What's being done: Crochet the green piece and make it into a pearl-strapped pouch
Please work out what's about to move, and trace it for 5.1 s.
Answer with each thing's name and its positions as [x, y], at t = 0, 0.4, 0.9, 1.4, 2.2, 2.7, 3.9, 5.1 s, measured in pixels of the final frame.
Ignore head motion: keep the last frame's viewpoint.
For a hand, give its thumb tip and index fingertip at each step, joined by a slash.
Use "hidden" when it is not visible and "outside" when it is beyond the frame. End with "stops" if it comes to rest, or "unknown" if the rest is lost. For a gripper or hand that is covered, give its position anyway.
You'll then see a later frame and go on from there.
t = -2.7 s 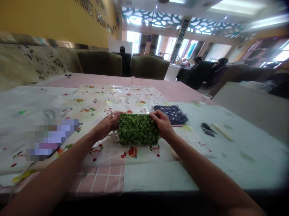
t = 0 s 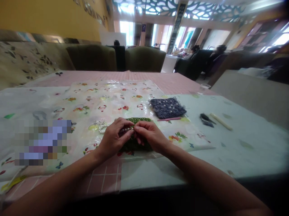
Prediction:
green crocheted pouch: [134, 139] [134, 139] [134, 139] [134, 139] [134, 139] [148, 135] [150, 127] [148, 127]
pearl strap with metal clasps: [103, 128] [104, 128] [105, 129] [106, 129] hidden hidden hidden [127, 132]
left hand: [132, 130]/[133, 126] [132, 131]/[134, 129] [132, 131]/[134, 130] [132, 132]/[135, 131] [122, 112]/[124, 112] [135, 111]/[136, 113] [133, 113]/[135, 115] [129, 108]/[133, 109]
right hand: [134, 127]/[137, 135] [135, 128]/[140, 137] [136, 129]/[140, 136] [135, 130]/[140, 137] [153, 116]/[151, 114] [153, 120]/[154, 120] [152, 118]/[151, 121] [145, 131]/[140, 131]

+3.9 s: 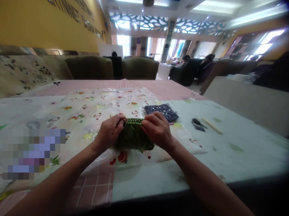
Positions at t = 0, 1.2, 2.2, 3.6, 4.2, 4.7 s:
green crocheted pouch: [134, 135] [132, 135] [142, 142] [143, 143] stops
pearl strap with metal clasps: hidden [117, 140] [99, 137] stops
left hand: [123, 121]/[126, 123] [119, 117]/[124, 117] [134, 132]/[135, 136] [133, 133]/[135, 138] [133, 133]/[130, 140] [132, 133]/[130, 141]
right hand: [141, 125]/[141, 128] [134, 138]/[130, 139] [138, 132]/[136, 136] [137, 132]/[136, 135] [137, 134]/[136, 139] [136, 133]/[135, 136]

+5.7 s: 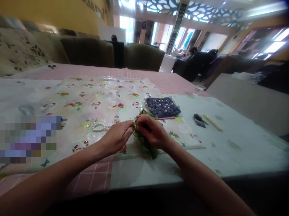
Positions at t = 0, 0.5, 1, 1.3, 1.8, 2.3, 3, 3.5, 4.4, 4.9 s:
green crocheted pouch: [145, 138] [143, 121] [147, 123] [146, 124] [147, 123] [146, 127] [146, 136] [151, 142] [146, 126] [145, 132]
pearl strap with metal clasps: [100, 127] [97, 129] [102, 126] [103, 127] [105, 127] [106, 126] [119, 128] [121, 129] [124, 137] [154, 127]
left hand: [133, 127]/[132, 134] [132, 129]/[128, 136] [132, 130]/[129, 135] [134, 130]/[131, 136] [134, 132]/[132, 137] [133, 130]/[129, 137] [126, 112]/[126, 117] [128, 112]/[127, 114] [129, 120]/[130, 118] [132, 125]/[137, 118]
right hand: [138, 127]/[139, 129] [136, 134]/[131, 136] [137, 135]/[137, 134] [139, 132]/[138, 134] [141, 130]/[137, 135] [141, 130]/[139, 133] [146, 139]/[156, 143] [149, 139]/[159, 138] [158, 139]/[158, 147] [158, 146]/[165, 158]

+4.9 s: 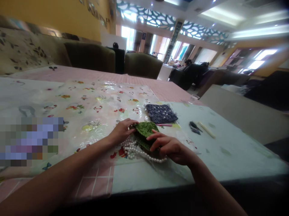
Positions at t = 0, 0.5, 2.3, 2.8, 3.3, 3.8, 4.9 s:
green crocheted pouch: [146, 137] [132, 124] hidden [114, 148] [118, 143] [119, 144] [115, 143]
pink crochet hook: [164, 125] [164, 125] [164, 125] [164, 125] [164, 125] [164, 125] [145, 119]
left hand: [133, 129]/[139, 123] [120, 114]/[123, 110] unknown
right hand: [160, 151]/[166, 162] [143, 130]/[141, 120] [158, 122]/[158, 126] [125, 129]/[126, 130] [131, 128]/[136, 132] [130, 128]/[135, 132] [153, 123]/[148, 120]

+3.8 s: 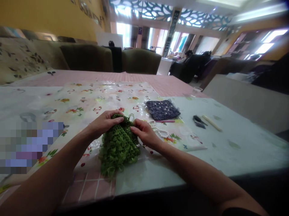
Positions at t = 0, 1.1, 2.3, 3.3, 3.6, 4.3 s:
green crocheted pouch: [119, 146] [115, 144] [118, 147] [117, 148] [116, 152] [118, 132]
pink crochet hook: [165, 121] [144, 117] [145, 129] [145, 128] [144, 124] [150, 127]
left hand: [126, 119]/[125, 120] [124, 117]/[123, 120] [125, 118]/[124, 120] [126, 120]/[126, 121] [129, 124]/[130, 121] [147, 144]/[149, 149]
right hand: [130, 128]/[136, 132] [153, 121]/[148, 119] [136, 130]/[135, 136] [137, 130]/[136, 136] [136, 126]/[134, 124] [139, 121]/[143, 128]

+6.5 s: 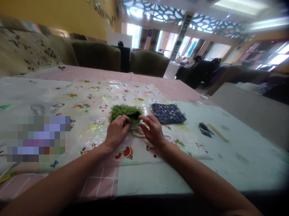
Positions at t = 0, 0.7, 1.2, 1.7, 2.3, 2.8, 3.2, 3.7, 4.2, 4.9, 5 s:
green crocheted pouch: [126, 115] [127, 119] [127, 117] [129, 117] [127, 119] [124, 117] [124, 117] [124, 118] [137, 117] [134, 117] [134, 117]
pearl strap with metal clasps: [139, 132] [139, 132] [139, 132] [139, 132] [139, 132] [149, 132] [149, 131] [149, 131] [147, 134] stops
left hand: [129, 125]/[130, 123] [137, 124]/[138, 128] [137, 127]/[135, 124] [133, 129]/[134, 122] [134, 126]/[134, 122] [128, 122]/[126, 119] [128, 121]/[128, 118] [126, 119]/[127, 116] [142, 131]/[141, 129] [142, 132]/[142, 129] [141, 131]/[141, 132]
right hand: [141, 123]/[138, 118] [140, 124]/[139, 125] [146, 124]/[148, 126] [150, 125]/[147, 124] [145, 127]/[143, 126] [157, 125]/[158, 127] [154, 119]/[156, 123] [146, 124]/[147, 126] [150, 120]/[151, 122] [148, 122]/[149, 125] [149, 121]/[150, 125]

